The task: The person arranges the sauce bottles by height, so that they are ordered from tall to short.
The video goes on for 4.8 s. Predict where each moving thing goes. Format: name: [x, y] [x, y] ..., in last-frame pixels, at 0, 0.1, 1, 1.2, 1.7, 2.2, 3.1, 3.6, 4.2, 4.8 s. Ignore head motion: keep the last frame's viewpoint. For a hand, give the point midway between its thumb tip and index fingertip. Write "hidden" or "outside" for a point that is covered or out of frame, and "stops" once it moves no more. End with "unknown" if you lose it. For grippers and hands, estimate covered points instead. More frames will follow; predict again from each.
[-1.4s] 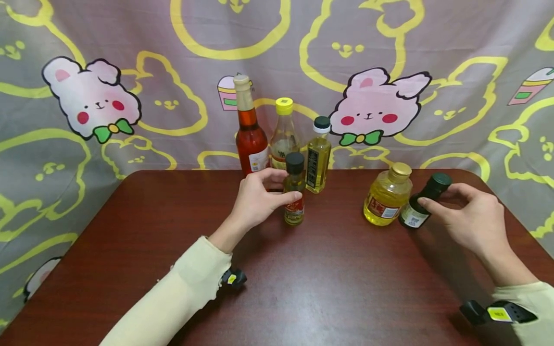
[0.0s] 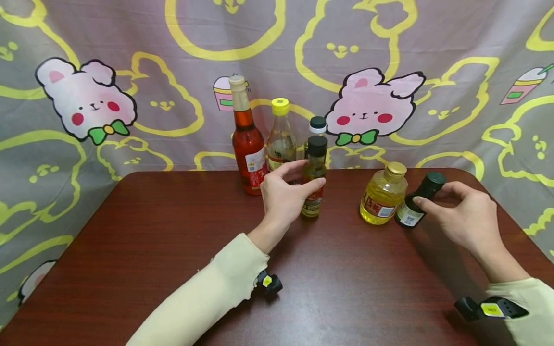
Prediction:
small black-capped oil bottle with red label: [314, 179] [317, 179] [344, 166] [345, 165] [344, 163] stops
left hand: [315, 168] [319, 167] [346, 157] [347, 156] [346, 156] [344, 153] [341, 153] [341, 154] [358, 155] [394, 180]

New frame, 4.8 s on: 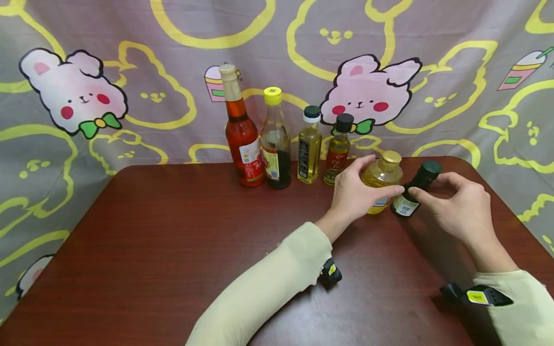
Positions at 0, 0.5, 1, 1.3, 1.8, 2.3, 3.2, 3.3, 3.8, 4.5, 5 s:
squat yellow oil bottle with gold cap: [381, 183] [381, 182] [381, 183] [381, 180] [377, 168] [375, 162] stops
small dark green bottle with white label: [415, 189] [415, 189] [415, 191] [416, 190] [415, 189] [415, 190] [415, 189] [415, 189] [417, 189] [414, 158] [409, 162]
left hand: [389, 169] [386, 177] [383, 179] [383, 177] [379, 164] [377, 159] [380, 148] stops
right hand: [422, 188] [422, 187] [421, 189] [421, 188] [422, 188] [421, 188] [420, 187] [421, 187] [424, 186] [420, 152] [414, 156]

